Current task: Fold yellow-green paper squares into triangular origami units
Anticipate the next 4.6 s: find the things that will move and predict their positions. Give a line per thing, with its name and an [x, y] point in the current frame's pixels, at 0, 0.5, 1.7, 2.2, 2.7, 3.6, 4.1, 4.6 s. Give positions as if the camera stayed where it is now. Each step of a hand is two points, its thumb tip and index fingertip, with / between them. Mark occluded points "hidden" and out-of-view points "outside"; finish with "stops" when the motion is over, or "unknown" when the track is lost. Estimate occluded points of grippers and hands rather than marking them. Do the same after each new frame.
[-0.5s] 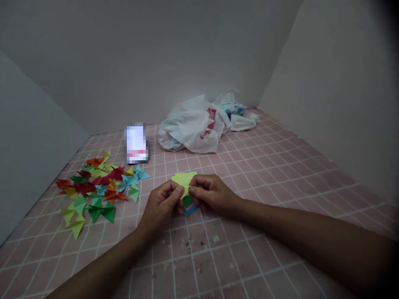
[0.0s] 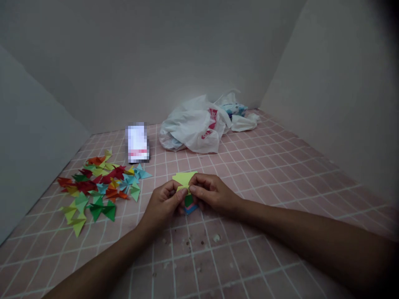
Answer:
left hand: [189, 189]/[183, 198] [190, 188]/[185, 199] [185, 189]/[184, 193] [180, 191]/[181, 195] [179, 195]/[185, 198] [187, 187]/[185, 194] [189, 188]/[185, 194] [189, 189]/[184, 195]
right hand: [188, 190]/[193, 194] [189, 189]/[195, 195] [193, 184]/[194, 190] [194, 185]/[189, 185] [191, 181]/[194, 190] [185, 191]/[192, 192] stops

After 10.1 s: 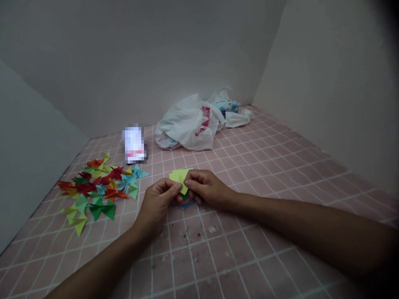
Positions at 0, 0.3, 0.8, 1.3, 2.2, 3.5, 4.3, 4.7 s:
yellow-green folded origami paper: [183, 185] [183, 186] [184, 185] [187, 194] [186, 188] [180, 182] [182, 187] [179, 185]
left hand: [184, 184]/[179, 191] [184, 185]/[179, 192] [184, 185]/[182, 191] [191, 195]/[185, 199] [190, 189]/[185, 197] [180, 185]/[176, 186] [178, 193]/[180, 199] [177, 191]/[176, 198]
right hand: [183, 183]/[189, 189] [184, 183]/[190, 190] [186, 184]/[192, 191] [181, 188]/[189, 192] [183, 179]/[191, 190] [183, 187]/[184, 180] [182, 189]/[181, 188] [182, 189]/[181, 190]

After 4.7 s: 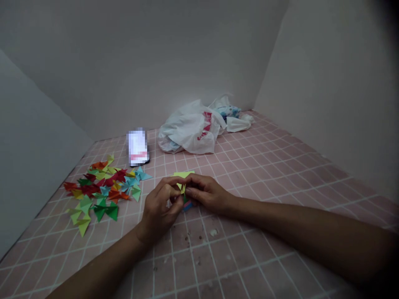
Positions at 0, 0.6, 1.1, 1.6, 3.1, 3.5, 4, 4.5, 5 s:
left hand: [179, 194]/[179, 200] [180, 189]/[176, 182] [183, 189]/[181, 187] [183, 187]/[183, 187] [182, 190]/[184, 192] stops

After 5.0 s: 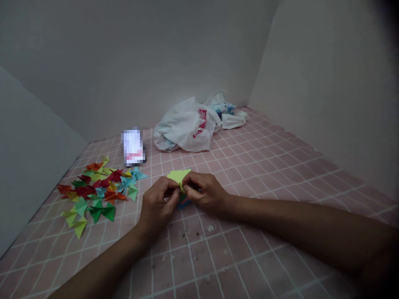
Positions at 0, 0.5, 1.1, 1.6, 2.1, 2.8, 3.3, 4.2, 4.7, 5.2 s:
left hand: [177, 189]/[179, 192] [178, 189]/[181, 193] [178, 189]/[180, 194] [175, 187]/[177, 189] [175, 187]/[178, 189] [176, 188]/[179, 191] [173, 186]/[177, 187] [176, 189]/[180, 191] [173, 185]/[174, 184] [174, 186]/[174, 185]
right hand: [184, 188]/[186, 192] [184, 188]/[185, 191] [186, 187]/[187, 192] [187, 181]/[188, 181] [180, 186]/[185, 180] [182, 183]/[186, 184] [187, 180]/[191, 181] [184, 184]/[189, 179] [187, 183]/[187, 178] [187, 183]/[186, 178]

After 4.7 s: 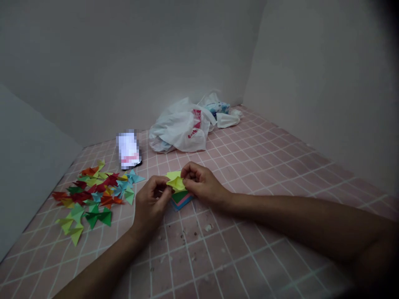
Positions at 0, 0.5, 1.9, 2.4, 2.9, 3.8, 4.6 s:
yellow-green folded origami paper: [176, 184] [177, 184] [178, 184] [177, 184] [181, 187] [177, 192] [179, 184]
right hand: [183, 184]/[183, 179] [183, 184]/[182, 179] [183, 184]/[183, 179] [185, 183]/[182, 181] [179, 177]/[184, 178] [176, 187]/[180, 187] [180, 178]/[184, 181]

